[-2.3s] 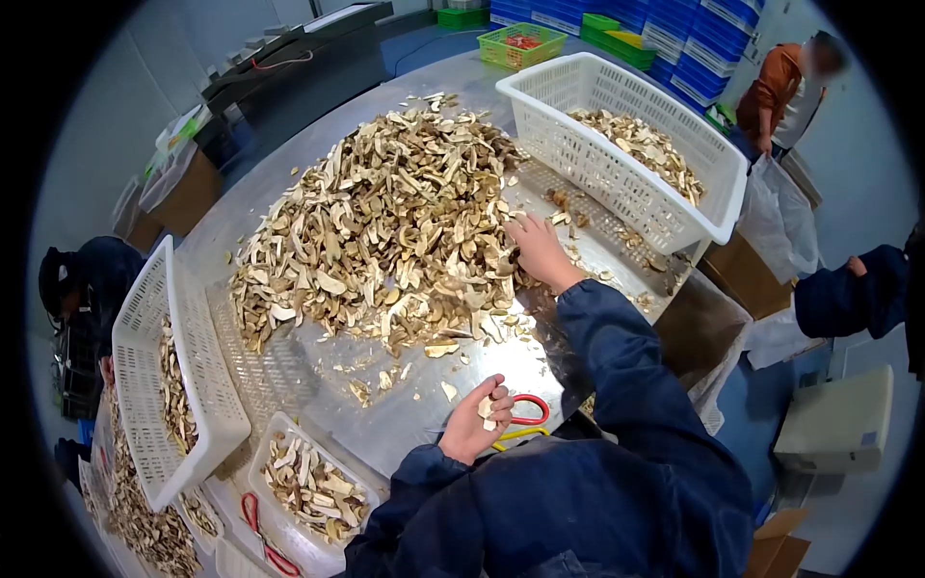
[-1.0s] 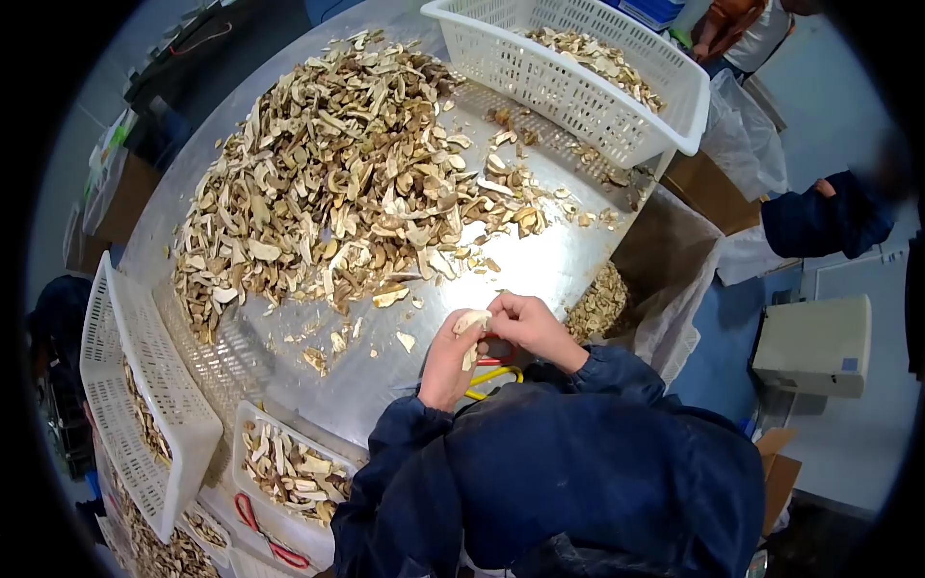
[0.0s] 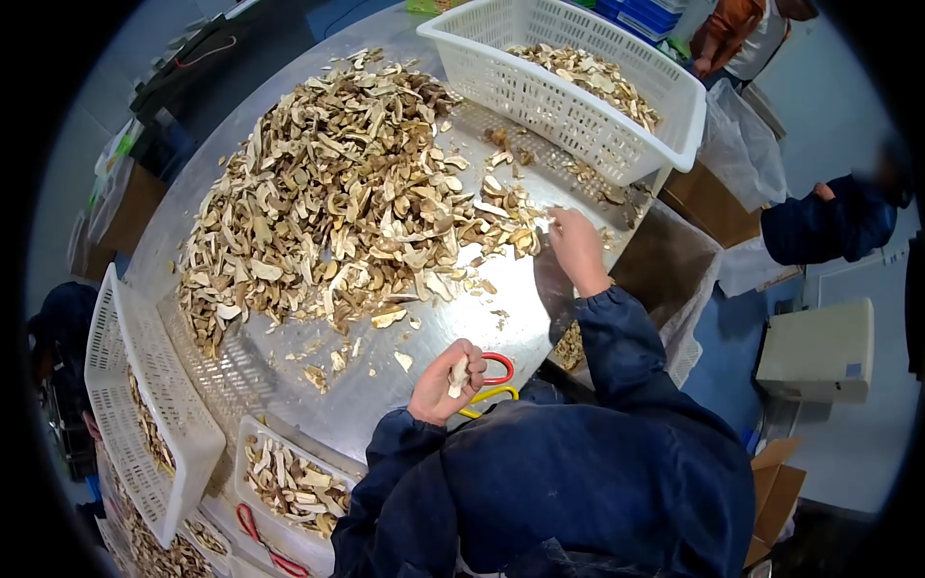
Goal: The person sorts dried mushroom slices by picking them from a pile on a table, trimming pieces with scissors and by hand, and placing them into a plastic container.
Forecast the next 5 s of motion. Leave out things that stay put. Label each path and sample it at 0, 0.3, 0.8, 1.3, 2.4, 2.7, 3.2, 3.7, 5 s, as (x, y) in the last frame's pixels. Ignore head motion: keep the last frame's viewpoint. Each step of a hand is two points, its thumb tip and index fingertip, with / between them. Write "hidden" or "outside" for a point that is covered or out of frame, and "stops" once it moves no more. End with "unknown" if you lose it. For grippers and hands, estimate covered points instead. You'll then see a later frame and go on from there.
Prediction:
handful of dried mushroom slices: (458, 377) (455, 373) (453, 365) (454, 373) (452, 362) (449, 371) (456, 370) (451, 361) (478, 386)
left hand: (464, 351)/(469, 341) (454, 344)/(460, 328) (445, 336)/(455, 328) (454, 348)/(462, 334) (438, 335)/(450, 326) (446, 348)/(450, 330) (454, 347)/(461, 324) (444, 340)/(452, 315) (496, 386)/(509, 378)
right hand: (552, 224)/(553, 221) (511, 229)/(518, 228) (507, 197)/(507, 197) (511, 200)/(514, 206) (474, 349)/(478, 354) (558, 252)/(554, 248) (509, 233)/(513, 236) (501, 207)/(496, 196) (483, 359)/(490, 367)

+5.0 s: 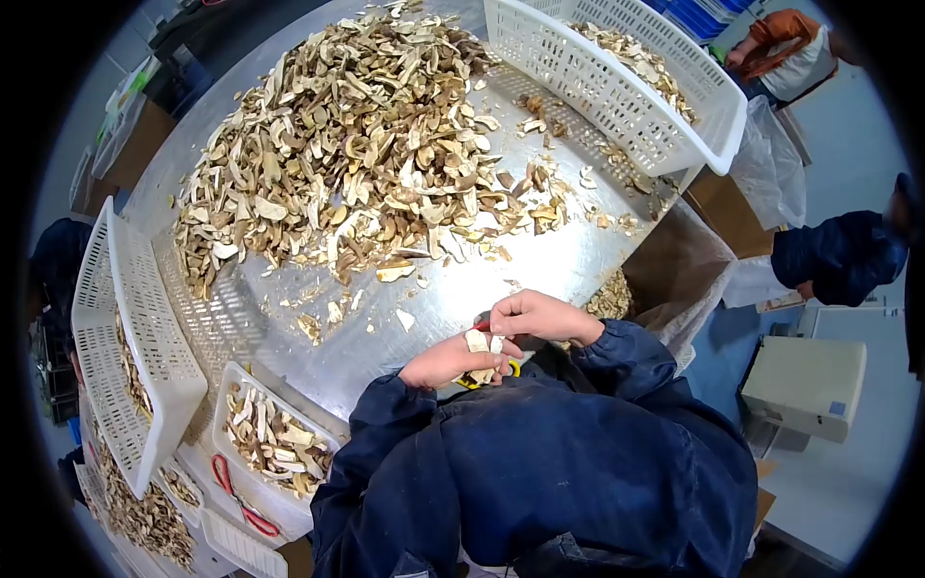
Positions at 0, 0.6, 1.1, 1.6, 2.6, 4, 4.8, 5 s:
handful of dried mushroom slices: (483, 357) (464, 340) (466, 327) (461, 324) (482, 329) (477, 346) (462, 337) (452, 329)
left hand: (503, 359)/(516, 352) (464, 311)/(478, 310) (467, 301)/(478, 281) (470, 305)/(471, 288) (483, 298)/(501, 301) (478, 316)/(489, 318) (464, 307)/(471, 291) (462, 309)/(456, 278)
right hand: (493, 329)/(498, 338) (519, 201)/(523, 201) (496, 288)/(504, 285) (485, 303)/(488, 306) (505, 300)/(508, 327) (508, 309)/(510, 318) (505, 271)/(497, 260) (551, 184)/(554, 187)

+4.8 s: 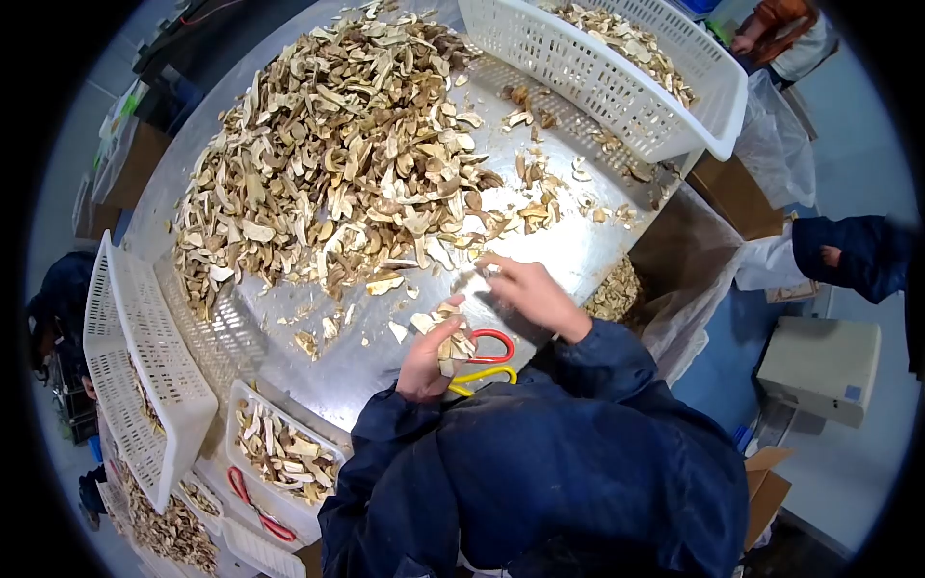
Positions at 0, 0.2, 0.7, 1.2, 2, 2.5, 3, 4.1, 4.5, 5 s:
left hand: (452, 319)/(461, 300) (450, 321)/(444, 288) (450, 328)/(460, 313) (443, 330)/(452, 300) (448, 330)/(452, 311) (449, 331)/(454, 314) (452, 332)/(459, 315) (473, 343)/(473, 337) (461, 342)/(464, 344) (452, 334)/(461, 338)
right hand: (492, 279)/(484, 268) (537, 183)/(542, 185) (540, 227)/(533, 225) (465, 322)/(463, 298) (545, 207)/(529, 194) (571, 215)/(568, 197) (515, 240)/(517, 235) (462, 331)/(482, 331) (531, 259)/(531, 255) (586, 270)/(587, 267)

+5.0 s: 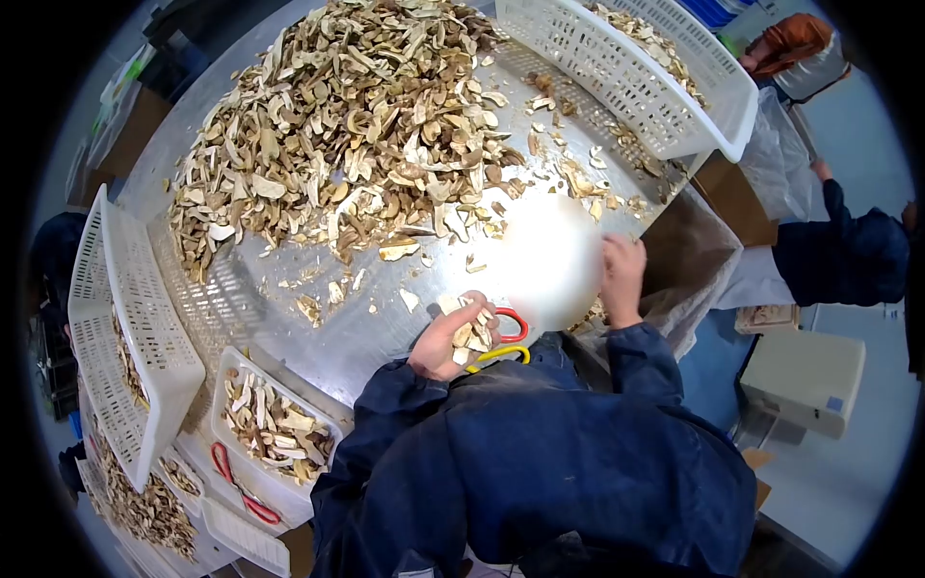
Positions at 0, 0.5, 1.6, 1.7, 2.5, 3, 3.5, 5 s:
handful of dried mushroom slices: (473, 334) (451, 330) (429, 318) (432, 317) (274, 448) hidden hidden hidden
left hand: (473, 301)/(481, 306) (446, 300)/(452, 291) (434, 298)/(442, 285) (435, 299)/(442, 286) (259, 435)/(257, 424) (246, 423)/(212, 411) (360, 338)/(374, 323) (393, 361)/(416, 354)
right hand: (599, 252)/(601, 250) (463, 230)/(472, 226) (455, 318)/(470, 314) (458, 312)/(472, 310) (432, 270)/(434, 276) (420, 239)/(428, 231) (396, 271)/(401, 251) (447, 305)/(455, 299)

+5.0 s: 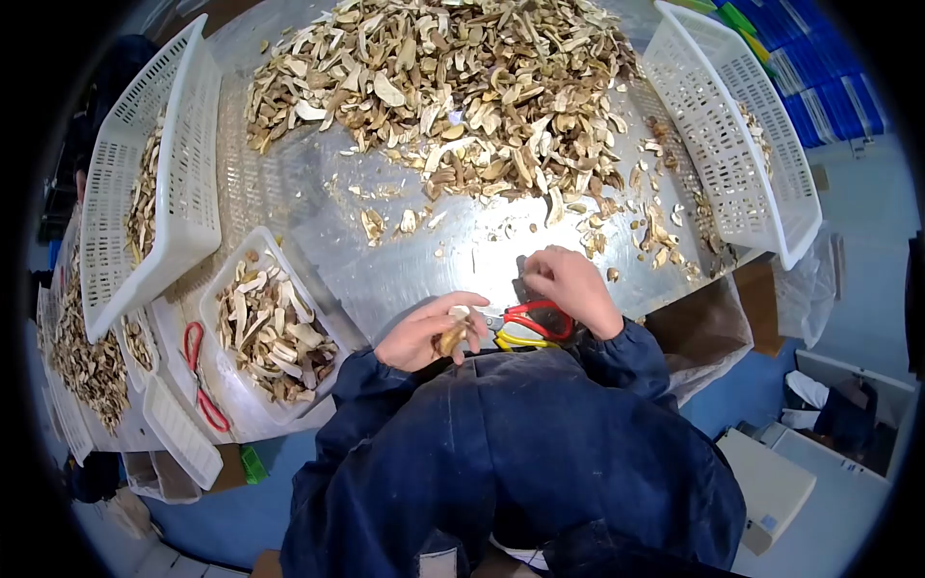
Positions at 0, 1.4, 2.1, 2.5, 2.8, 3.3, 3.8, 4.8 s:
handful of dried mushroom slices: (454, 331) (423, 310) (417, 306) (412, 305) (412, 301) (411, 297) (417, 299) (438, 310)
left hand: (460, 310)/(483, 313) (416, 273)/(427, 265) (400, 272)/(421, 253) (393, 271)/(406, 258) (395, 272)/(407, 261) (390, 268)/(409, 259) (395, 268)/(419, 260) (418, 276)/(440, 268)
right hand: (522, 280)/(529, 278) (441, 185)/(453, 179) (446, 189)/(463, 190) (409, 191)/(423, 188) (403, 233)/(409, 227) (410, 238)/(418, 221) (449, 174)/(454, 165) (457, 230)/(456, 208)

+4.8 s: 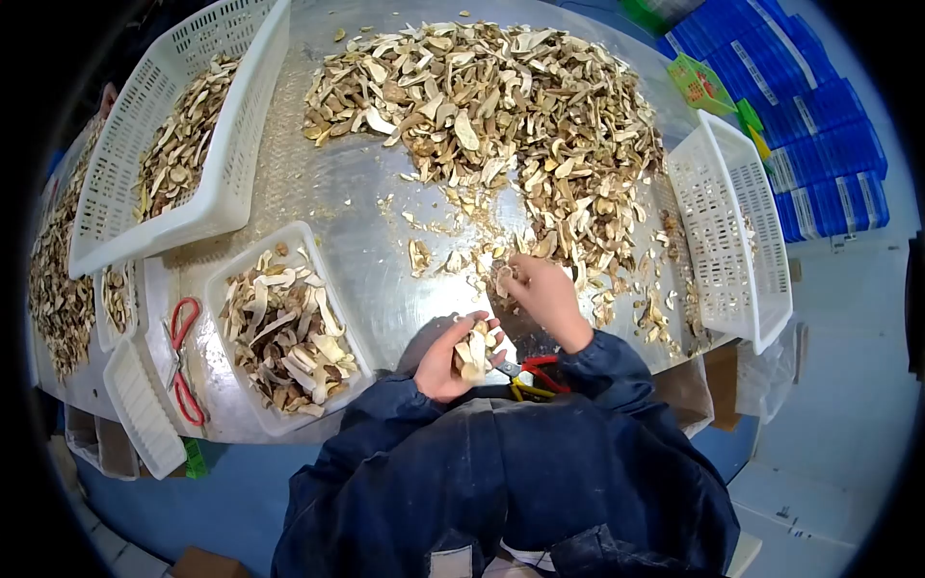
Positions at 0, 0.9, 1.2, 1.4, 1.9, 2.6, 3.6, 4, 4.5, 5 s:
handful of dried mushroom slices: hidden hidden hidden hidden hidden (472, 342) (527, 334) (501, 329) (499, 323) (515, 337)
pale dried mushroom slice: hidden (542, 300) (494, 335) (472, 344) (523, 341) hidden hidden hidden hidden hidden
small tan mushroom piece: hidden (433, 372) (433, 372) (433, 372) (433, 372) (461, 339) hidden hidden hidden hidden
left hand: (463, 317)/(484, 313) (226, 322)/(239, 302) (382, 341)/(380, 311) (472, 350)/(478, 332) (456, 366)/(445, 347) (463, 329)/(473, 334) (526, 326)/(532, 324) (506, 310)/(518, 305) (496, 298)/(510, 292) (518, 304)/(535, 299)
right hand: (506, 283)/(507, 262) (541, 286)/(543, 287) (497, 313)/(494, 312) (480, 327)/(476, 321) (535, 326)/(534, 337) (588, 283)/(596, 287) (541, 336)/(537, 340) (586, 259)/(590, 258) (584, 233)/(591, 224) (570, 281)/(569, 273)

